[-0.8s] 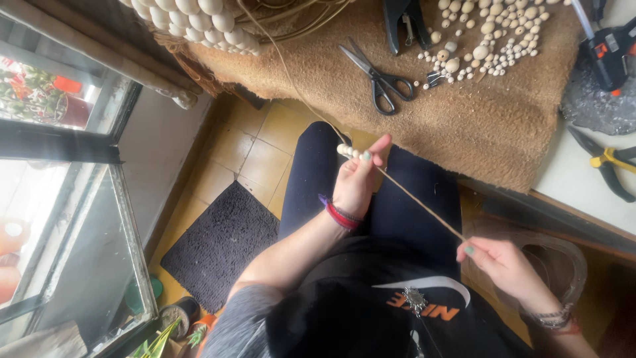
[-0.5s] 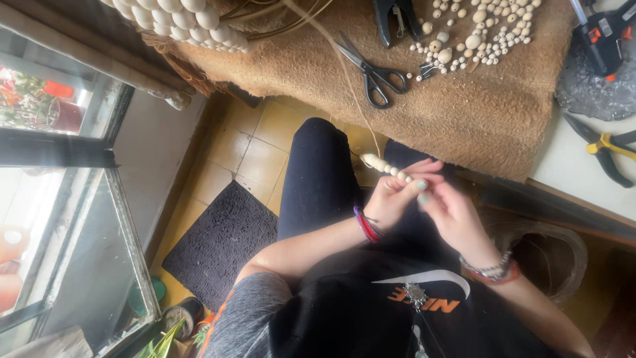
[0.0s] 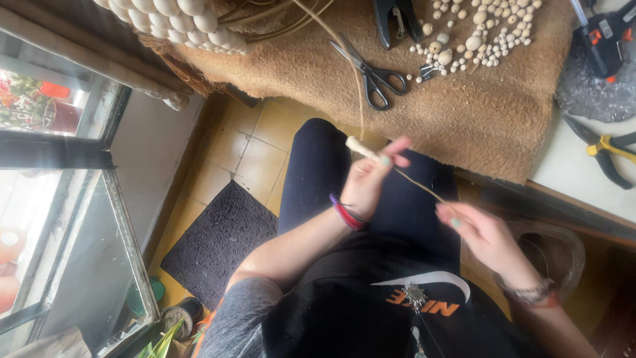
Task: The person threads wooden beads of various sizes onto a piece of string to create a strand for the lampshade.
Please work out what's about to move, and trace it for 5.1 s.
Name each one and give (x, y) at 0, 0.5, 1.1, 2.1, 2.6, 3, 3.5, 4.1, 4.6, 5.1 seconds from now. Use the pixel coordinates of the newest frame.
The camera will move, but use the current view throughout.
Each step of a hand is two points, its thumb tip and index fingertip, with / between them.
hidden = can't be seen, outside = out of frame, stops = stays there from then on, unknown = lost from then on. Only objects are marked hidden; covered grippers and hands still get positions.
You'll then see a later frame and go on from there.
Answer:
twine strung with wooden beads: (363, 150) (359, 150) (405, 195) (388, 181) (387, 175) (418, 203) (360, 174) (405, 176) (443, 168) (397, 222)
left hand: (389, 158)/(406, 165) (387, 161)/(397, 173) (392, 162)/(407, 148) (445, 237)/(465, 182) (445, 210)/(443, 206) (410, 201)/(395, 202) (353, 171)/(338, 180) (373, 173)/(368, 169) (215, 144)/(194, 136) (338, 162)/(349, 147)
right hand: (453, 220)/(441, 207) (450, 228)/(436, 235) (481, 214)/(474, 231) (451, 216)/(452, 213) (457, 203)/(467, 193) (477, 217)/(487, 206) (534, 225)/(523, 243) (456, 189)/(453, 185) (541, 196)/(539, 192) (459, 218)/(457, 213)

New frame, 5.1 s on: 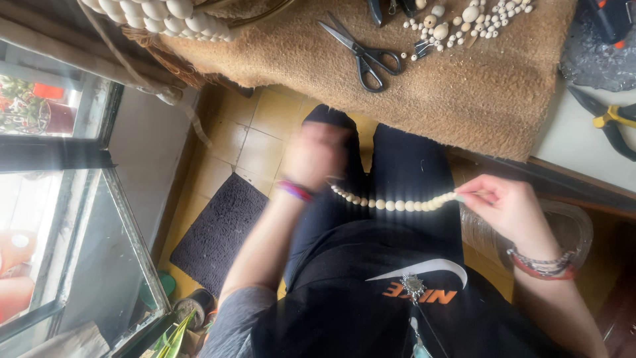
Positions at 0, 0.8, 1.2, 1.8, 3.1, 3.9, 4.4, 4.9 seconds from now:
twine strung with wooden beads: (397, 206) (420, 212) (450, 193) (412, 169) (359, 183) (343, 176) (266, 171) (331, 173)
left hand: (336, 148)/(347, 132) (412, 215)/(408, 218) (447, 191)/(439, 203) (299, 157)/(296, 160) (426, 207)/(418, 205) (414, 212)/(400, 207) (363, 220)/(356, 216) (407, 231)/(404, 227)
right hand: (461, 199)/(459, 195) (496, 222)/(502, 226) (467, 199)/(466, 202) (494, 187)/(496, 183) (433, 219)/(428, 199) (412, 220)/(422, 226) (476, 242)/(507, 249) (423, 227)/(430, 245)

